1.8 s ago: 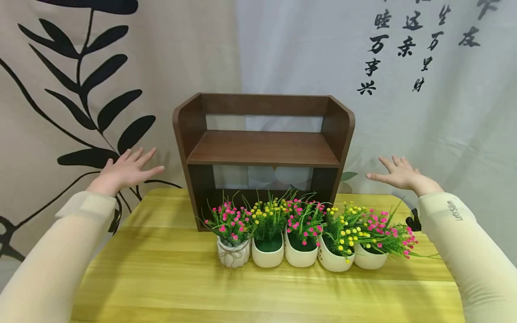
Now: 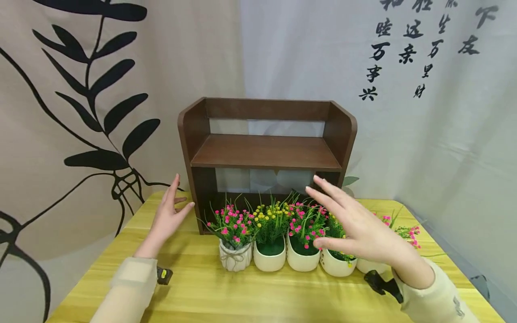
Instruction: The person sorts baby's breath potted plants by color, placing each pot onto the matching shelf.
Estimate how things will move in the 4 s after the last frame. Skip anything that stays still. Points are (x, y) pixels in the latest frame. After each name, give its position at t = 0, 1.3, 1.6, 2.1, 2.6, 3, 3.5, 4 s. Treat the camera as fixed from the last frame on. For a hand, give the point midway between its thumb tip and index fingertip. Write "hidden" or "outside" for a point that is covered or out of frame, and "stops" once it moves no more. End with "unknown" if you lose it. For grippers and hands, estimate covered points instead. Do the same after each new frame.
pink flowers in ribbed white pot with twine bow: (235, 246) (235, 246) (235, 246) (235, 246) (229, 244) (228, 244) (225, 245) (221, 238)
left hand: (181, 189) (191, 192) stops
right hand: (304, 215) (247, 264) (242, 263) (236, 257) (223, 243) (220, 241) (217, 241) (212, 233)

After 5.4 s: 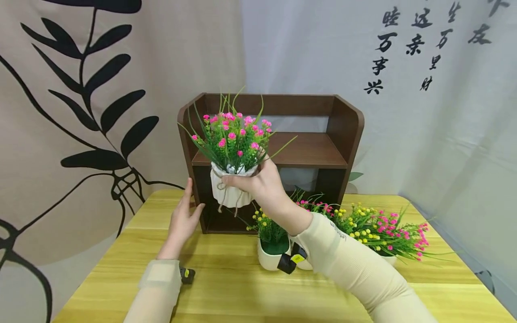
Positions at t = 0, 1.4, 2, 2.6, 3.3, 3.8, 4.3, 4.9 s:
pink flowers in ribbed white pot with twine bow: (233, 165) (243, 127) (235, 114) (226, 116) (225, 119) (224, 122) stops
right hand: (224, 161) (235, 125) (227, 112) (218, 115) unknown

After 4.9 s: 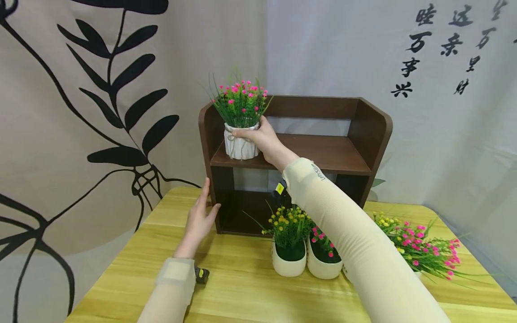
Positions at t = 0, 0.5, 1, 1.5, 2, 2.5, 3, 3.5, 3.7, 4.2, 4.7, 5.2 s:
yellow flowers in cream oval Life pot: (289, 243) (289, 243) (289, 243) (289, 243) (289, 243) (289, 243) (289, 243) (283, 240) (280, 240) (273, 239) (267, 241) (254, 242)
right hand: (239, 121) (259, 125) (283, 154) (293, 230) (296, 278) (303, 275) (295, 268) (285, 256) (281, 252) (271, 246) (268, 247) (253, 249)

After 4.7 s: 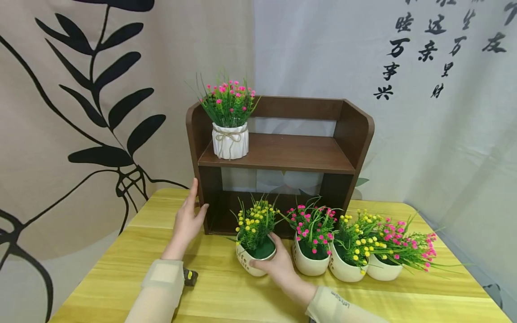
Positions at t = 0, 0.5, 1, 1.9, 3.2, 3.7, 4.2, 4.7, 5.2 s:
yellow flowers in cream oval Life pot: (255, 240) (242, 241) (234, 238) (225, 236) (239, 223) (239, 217) (244, 211) (243, 207) (237, 206)
right hand: (256, 246) (241, 248) (234, 244) (227, 242) (238, 226) (239, 220) (253, 216) (252, 213) (245, 210)

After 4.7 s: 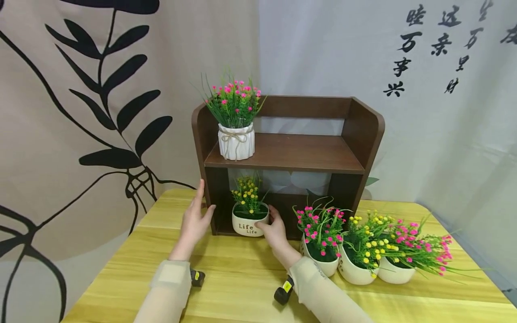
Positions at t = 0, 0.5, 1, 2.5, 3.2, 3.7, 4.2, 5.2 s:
yellow flowers in cream oval Life pot: (250, 208) (243, 207) (239, 204) stops
pink flowers in cream oval Life pot: (322, 242) (322, 242) (322, 242) (322, 242) (322, 242) (322, 242) (316, 243) (299, 240)
right hand: (258, 214) (251, 211) (248, 209) (289, 276) (332, 275) (329, 273) (323, 263) (304, 246)

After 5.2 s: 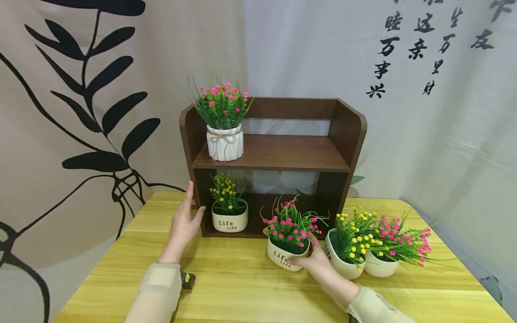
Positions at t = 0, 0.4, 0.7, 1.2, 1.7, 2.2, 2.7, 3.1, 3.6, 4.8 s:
pink flowers in cream oval Life pot: (289, 239) (287, 238) (286, 238) (284, 229) (285, 224) (287, 212) (292, 200) (296, 182) (302, 152) (298, 111)
right hand: (294, 245) (289, 246) (290, 245) (285, 237) (287, 231) (288, 221) (295, 209) (301, 193) (305, 164) (302, 122)

